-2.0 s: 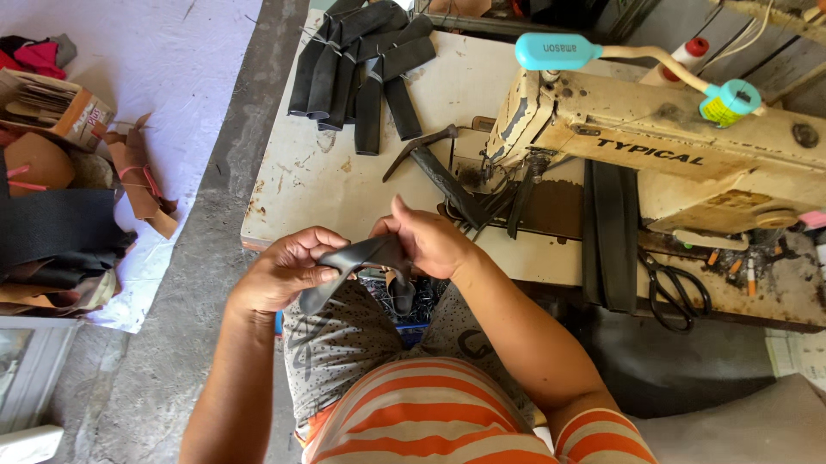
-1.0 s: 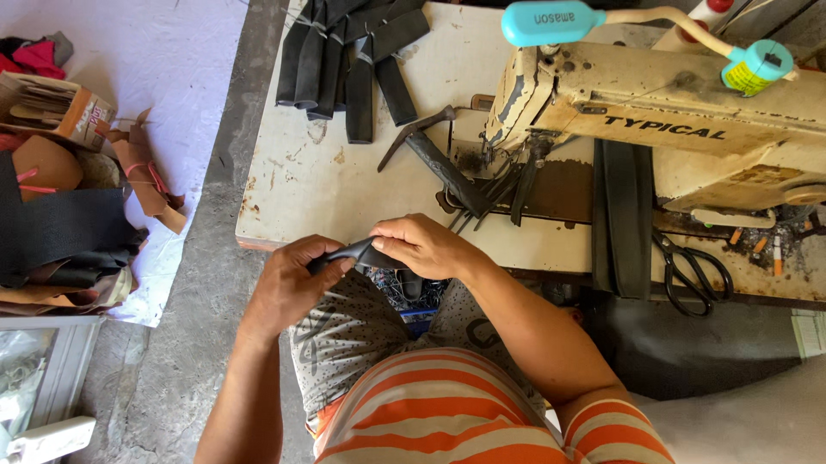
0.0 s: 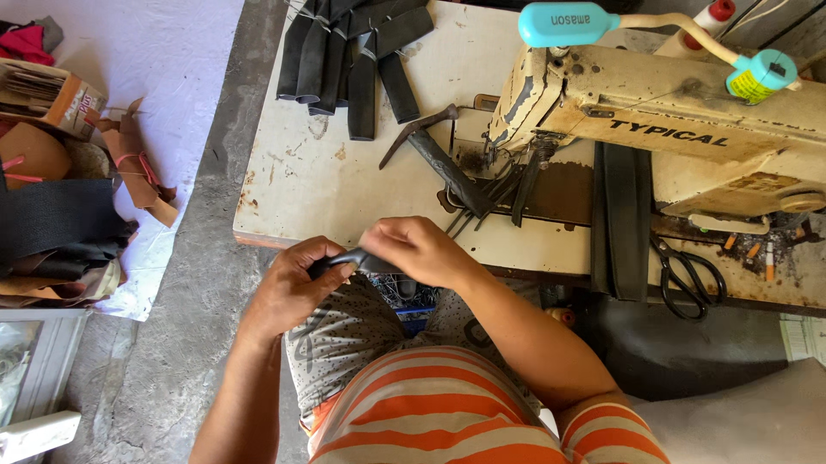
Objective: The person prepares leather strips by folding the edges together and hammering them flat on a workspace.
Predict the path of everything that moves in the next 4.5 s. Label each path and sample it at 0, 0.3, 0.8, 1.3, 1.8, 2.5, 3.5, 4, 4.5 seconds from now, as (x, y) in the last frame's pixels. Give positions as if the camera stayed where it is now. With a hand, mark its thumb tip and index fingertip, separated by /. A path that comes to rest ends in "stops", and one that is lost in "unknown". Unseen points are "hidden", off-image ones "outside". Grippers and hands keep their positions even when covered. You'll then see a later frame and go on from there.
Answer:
black folded leather strip: (352, 258) (353, 259) (350, 285) (390, 301) (402, 294) (397, 310) (308, 275) (333, 227) (346, 232)
thin leather tie: hidden hidden hidden hidden hidden hidden (427, 226) (404, 240) (347, 242)
left hand: (347, 270)/(348, 275) (344, 274)/(346, 275) (365, 301)/(370, 278) (378, 312)/(386, 311) (383, 293)/(385, 278) (373, 303)/(378, 305) (302, 297)/(306, 288) (318, 253)/(319, 243) (350, 239)/(358, 233)
right hand: (374, 233)/(362, 257) (371, 247)/(371, 257) (365, 284)/(372, 288) (409, 298)/(407, 303) (424, 312)/(420, 297) (432, 302)/(417, 290) (446, 222)/(438, 208) (418, 234)/(417, 229) (349, 242)/(349, 238)

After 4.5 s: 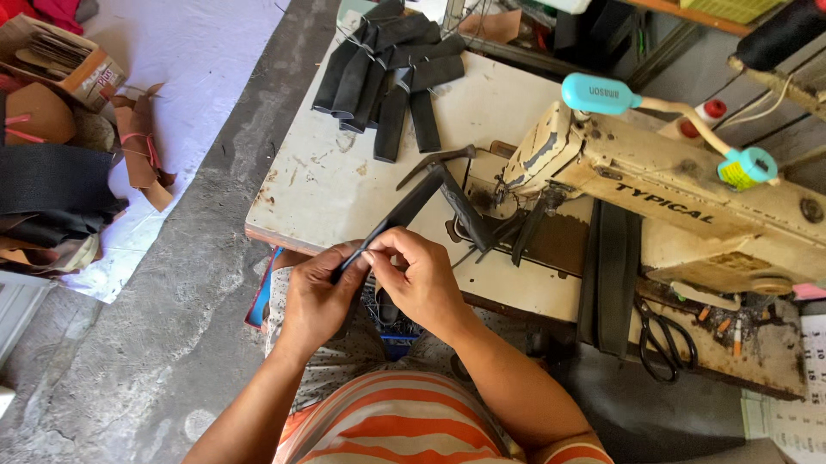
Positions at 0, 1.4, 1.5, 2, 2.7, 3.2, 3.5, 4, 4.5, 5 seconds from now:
black folded leather strip: (365, 245) (394, 301) (392, 302) (371, 247) (398, 308) (379, 253) (402, 303) (359, 230) (368, 238) (356, 240)
thin leather tie: (365, 254) (399, 279) (392, 277) (369, 257) (400, 283) (381, 259) (401, 290) (364, 237) (363, 230) (343, 241)
left hand: (367, 252)/(376, 247) (390, 299)/(384, 295) (385, 286)/(385, 291) (366, 239)/(364, 246) (393, 284)/(398, 289) (370, 242)/(374, 249) (386, 263)/(387, 267) (348, 238)/(353, 244) (356, 230)/(352, 234) (327, 245)/(325, 240)
right hand: (367, 255)/(368, 251) (406, 252)/(409, 261) (395, 267)/(396, 277) (385, 307)/(377, 299) (412, 258)/(412, 268) (398, 288)/(393, 277) (412, 271)/(409, 274) (378, 238)/(378, 243) (377, 240)/(377, 243) (358, 249)/(361, 250)

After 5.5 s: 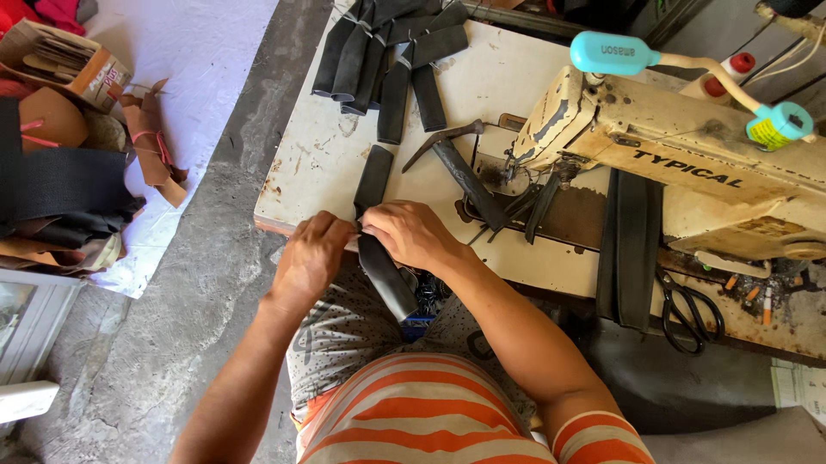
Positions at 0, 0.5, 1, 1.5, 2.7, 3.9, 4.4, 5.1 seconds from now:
black folded leather strip: (365, 228) (366, 220) (367, 221) (361, 225) (350, 221) (351, 239) (345, 245) (362, 235)
thin leather tie: (359, 231) (360, 218) (364, 219) (363, 229) (345, 222) hidden (343, 246) (363, 241)
left hand: (345, 231)/(350, 233) (365, 228)/(356, 224) (366, 220)/(358, 224) (358, 234)/(354, 231) (333, 223)/(329, 222) (335, 233)/(342, 243) (328, 236)/(338, 241) (354, 244)/(361, 236)
right hand: (366, 230)/(368, 230) (365, 214)/(356, 207) (375, 212)/(372, 213) (372, 235)/(377, 234) (367, 221)/(363, 221) (351, 262)/(347, 254) (353, 278)/(360, 281) (371, 238)/(378, 249)

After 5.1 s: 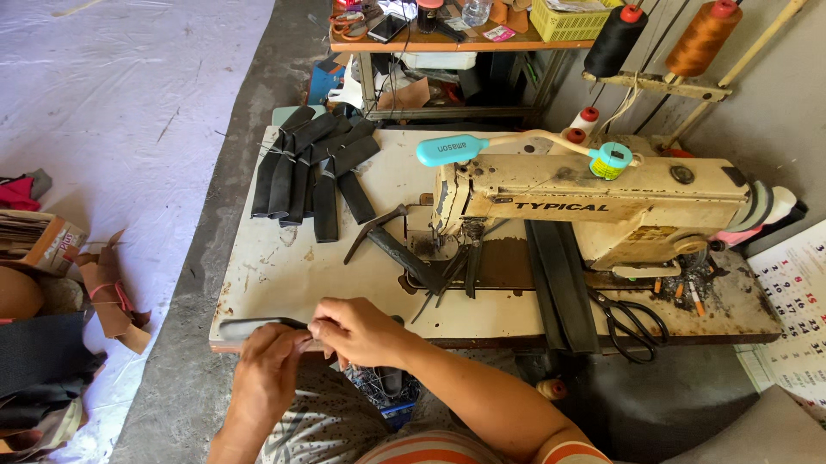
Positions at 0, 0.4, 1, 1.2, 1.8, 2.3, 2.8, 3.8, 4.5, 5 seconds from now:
black folded leather strip: (307, 333) (305, 312) (311, 316) (312, 317) (321, 330) (323, 326) (311, 324) (320, 332) (272, 220) (308, 170)
thin leather tie: (310, 338) (304, 310) (312, 309) (313, 312) (323, 316) (327, 321) (314, 322) (323, 325) (272, 220) (306, 169)
left hand: (304, 343)/(309, 334) (300, 313)/(300, 320) (307, 314)/(304, 319) (314, 317)/(309, 323) (314, 319)/(316, 322) (314, 313)/(318, 320) (310, 338)/(305, 305) (311, 348)/(314, 342) (286, 230)/(281, 229) (305, 228)/(289, 214)
right hand: (314, 333)/(323, 341) (313, 329)/(302, 312) (320, 310)/(318, 316) (323, 319)/(325, 323) (332, 313)/(328, 314) (337, 308)/(336, 311) (342, 334)/(344, 320) (336, 319)/(333, 325) (433, 268)/(432, 262) (557, 304)/(581, 297)

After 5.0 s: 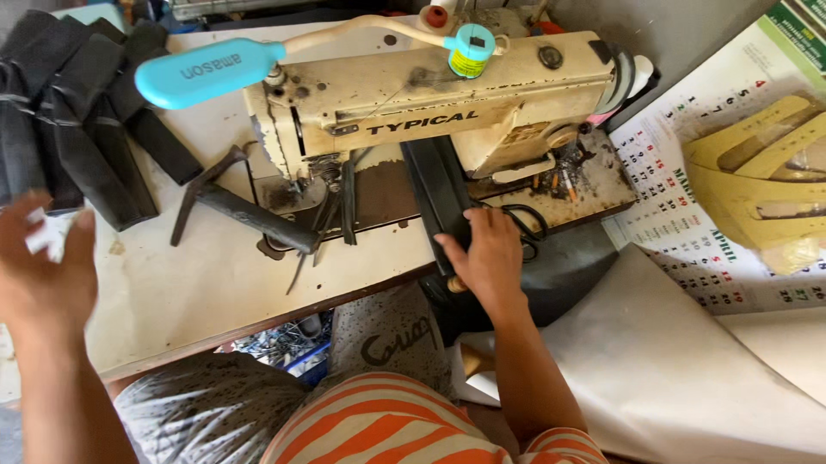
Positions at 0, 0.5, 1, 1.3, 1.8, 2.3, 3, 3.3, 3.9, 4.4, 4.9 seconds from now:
black folded leather strip: (443, 200) (452, 216) (269, 313) (140, 348) (124, 328) (113, 323) (122, 314) (122, 312) (124, 313) (122, 311) (129, 317)
left hand: (83, 214)/(44, 198) (202, 304)/(192, 286) (282, 329)/(289, 304) (145, 375)/(152, 312) (173, 329)/(153, 282) (184, 347)/(117, 322) (156, 302)/(139, 292) (156, 299)/(143, 295) (158, 296)/(146, 294) (145, 293)/(144, 300) (152, 294)/(147, 295)
right hand: (443, 231)/(466, 216) (473, 246)/(477, 245) (350, 343)/(342, 336) (233, 378)/(232, 376) (264, 228)/(239, 203) (173, 360)/(153, 297) (178, 356)/(151, 287) (178, 353)/(152, 285) (187, 349)/(160, 284) (187, 356)/(162, 288) (188, 357)/(162, 286)

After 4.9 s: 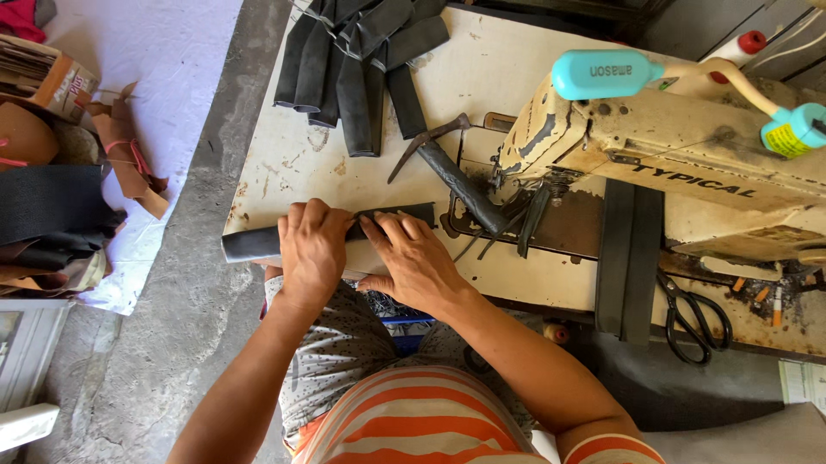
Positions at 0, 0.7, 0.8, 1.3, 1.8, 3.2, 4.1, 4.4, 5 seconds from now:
black folded leather strip: (329, 232) (328, 233) (328, 233) (334, 237) (337, 240) (338, 245) (321, 259) (322, 298) (339, 262)
left hand: (349, 221)/(344, 220) (355, 227)/(350, 231) (357, 228)/(352, 234) (336, 238)/(337, 230) (342, 245)/(341, 247) (343, 295)/(332, 256) (335, 280)/(337, 271) (328, 310)/(327, 301) (334, 278)/(336, 260)
right hand: (357, 286)/(363, 219) (354, 283)/(365, 214) (351, 280)/(357, 212) (357, 281)/(359, 209) (356, 283)/(354, 218) (337, 243)/(345, 223) (343, 276)/(353, 258) (350, 288)/(320, 258) (349, 260)/(358, 269)

